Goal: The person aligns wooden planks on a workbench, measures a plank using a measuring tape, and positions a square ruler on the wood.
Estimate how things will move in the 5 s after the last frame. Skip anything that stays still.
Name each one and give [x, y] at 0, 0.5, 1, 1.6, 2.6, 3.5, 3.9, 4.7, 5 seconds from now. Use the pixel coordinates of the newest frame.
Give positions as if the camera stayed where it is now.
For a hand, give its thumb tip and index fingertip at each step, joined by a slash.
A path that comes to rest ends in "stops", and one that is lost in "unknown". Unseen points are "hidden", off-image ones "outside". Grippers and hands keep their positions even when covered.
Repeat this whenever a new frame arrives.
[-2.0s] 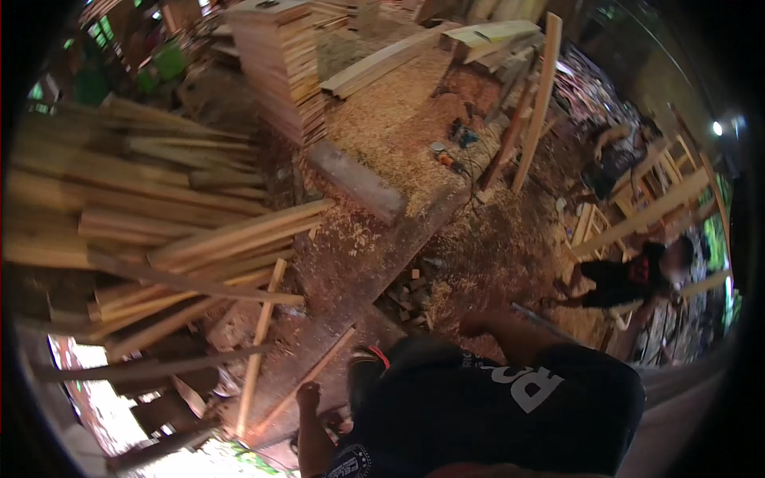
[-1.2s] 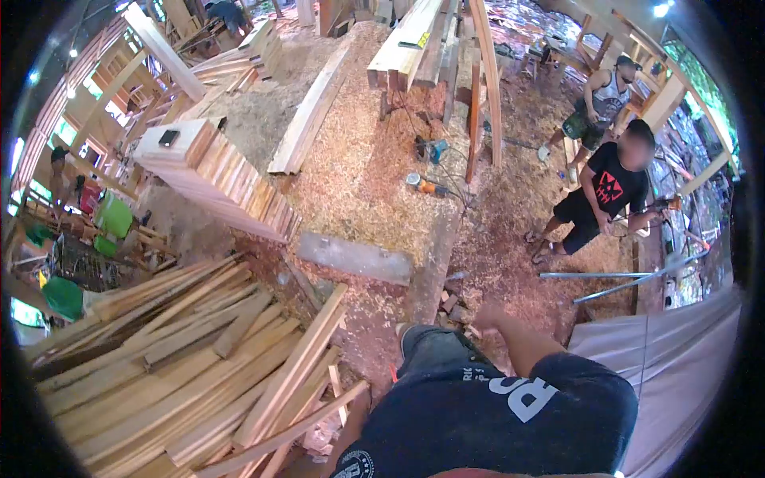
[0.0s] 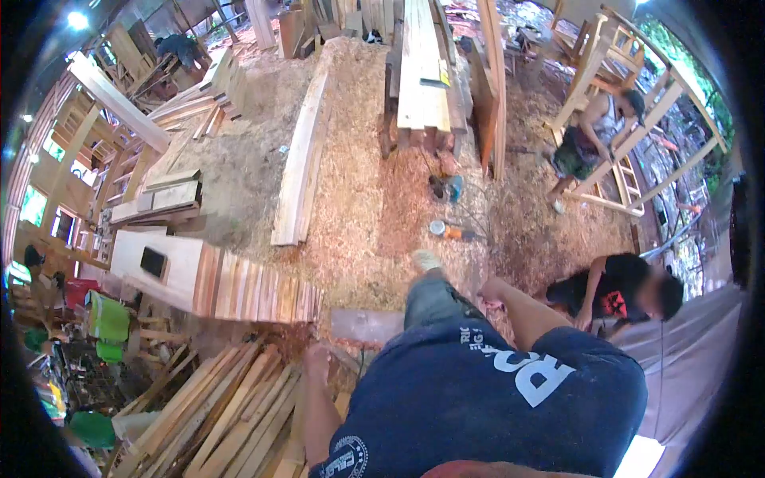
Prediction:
pair of long pale wooden planks: [411, 60] [411, 60] [411, 60] [411, 60] [411, 60] [403, 46] [401, 48] stops
thin dark pencil: hidden hidden [317, 186] [298, 163] hidden [351, 105] hidden hidden hidden
left hand: [326, 351]/[330, 353] [336, 280]/[336, 286] [303, 186]/[303, 190] [284, 161]/[285, 165] [349, 100]/[349, 103] [346, 106]/[348, 107] [385, 67]/[404, 58] [400, 70]/[410, 72] [397, 72]/[411, 73]
right hand: [479, 297]/[482, 302] [429, 197]/[431, 197] [435, 211]/[440, 213] [440, 162]/[426, 165] [492, 131]/[485, 128] [407, 170]/[403, 163] [406, 172]/[401, 163] [418, 183]/[409, 183] [453, 72]/[461, 78]

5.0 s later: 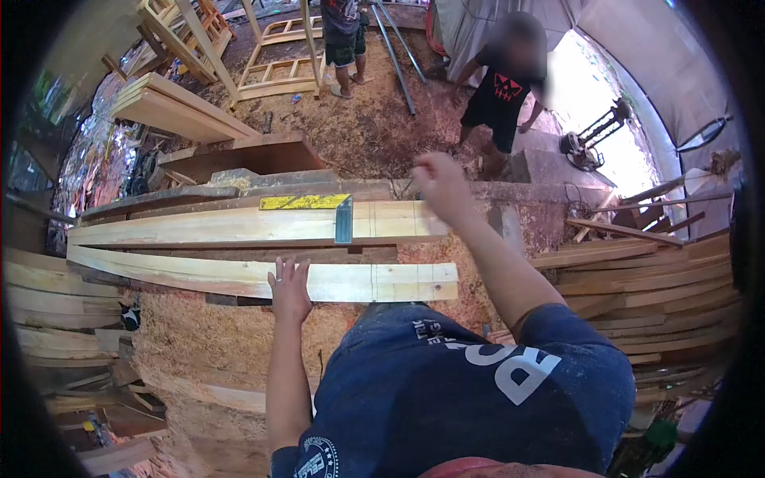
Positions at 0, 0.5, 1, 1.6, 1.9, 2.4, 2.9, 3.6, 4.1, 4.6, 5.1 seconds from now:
pair of long pale wooden planks: [203, 275] [188, 291] [189, 287] [182, 274] [173, 271] [169, 270] [153, 269] [164, 270] [167, 272] [201, 274] [157, 270]
thin dark pencil: hidden hidden [305, 416] [234, 381] [201, 359] [145, 308] hidden hidden hidden hidden hidden
left hand: [302, 285]/[305, 261] [319, 409]/[312, 406] [319, 418]/[316, 415] [227, 376]/[229, 379] [200, 357]/[204, 360] [152, 311]/[149, 303] [125, 280]/[128, 251] stops
right hand: [416, 177]/[421, 167] [299, 303]/[278, 264] [296, 303]/[280, 262] [294, 303]/[276, 260] [249, 303]/[238, 256] [205, 291]/[202, 258] [175, 279]/[172, 254] [169, 288]/[169, 255] [169, 286]/[170, 255] [176, 289]/[171, 255] [169, 281]/[168, 254]

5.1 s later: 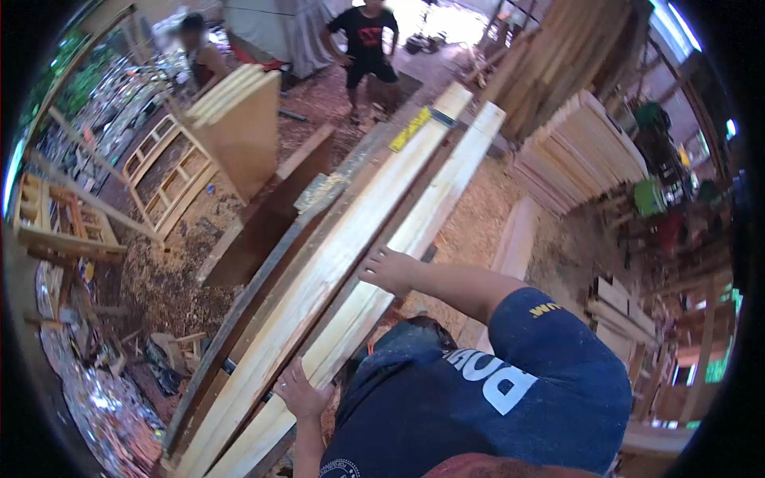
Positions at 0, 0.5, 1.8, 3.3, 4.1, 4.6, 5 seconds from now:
pair of long pale wooden planks: [363, 308] [336, 336] [345, 326] stops
left hand: [330, 385]/[297, 359] [319, 375]/[293, 361] [315, 371]/[296, 358] [317, 375]/[297, 359] [317, 374]/[297, 356] [307, 372]/[298, 357] [300, 372]/[298, 357]
right hand: [392, 291]/[360, 276] [341, 349]/[305, 340] [332, 346]/[315, 339] stops

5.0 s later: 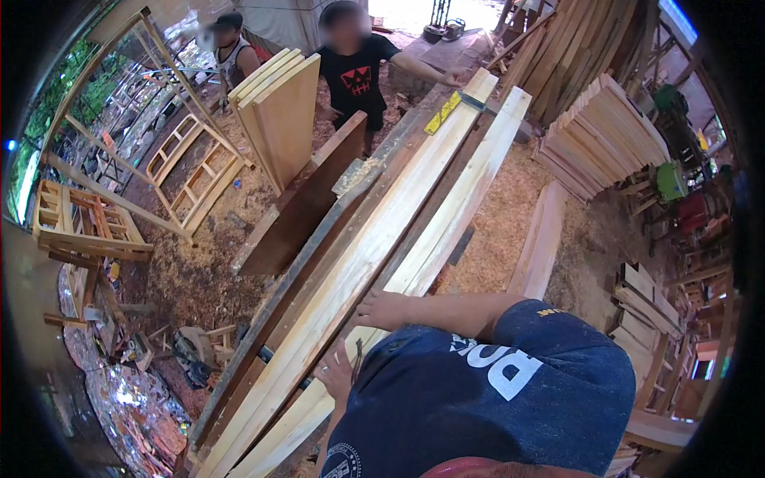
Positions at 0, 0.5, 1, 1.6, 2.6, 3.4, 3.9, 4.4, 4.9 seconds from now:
left hand: [341, 355]/[339, 340] [341, 356]/[339, 340] [360, 354]/[337, 340] [357, 355]/[338, 340] [340, 354]/[339, 339] stops
right hand: [373, 325]/[356, 320] [375, 326]/[357, 321] [377, 326]/[358, 321] [375, 325]/[359, 320] [372, 325]/[358, 321] [372, 326]/[357, 321] [376, 326]/[359, 321] [379, 317]/[359, 313] [410, 283]/[391, 271]

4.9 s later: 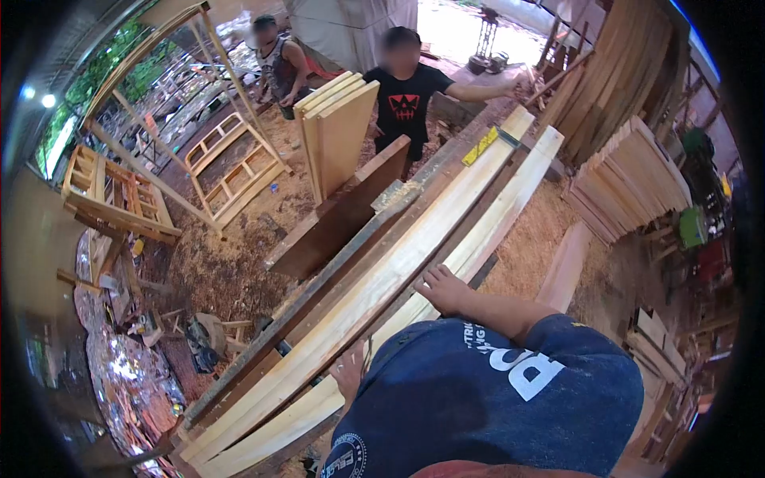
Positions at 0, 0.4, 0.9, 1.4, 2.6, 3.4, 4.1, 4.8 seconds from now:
pair of long pale wooden planks: [418, 311] [421, 307] [423, 304] [424, 300] [431, 295] [426, 299] stops

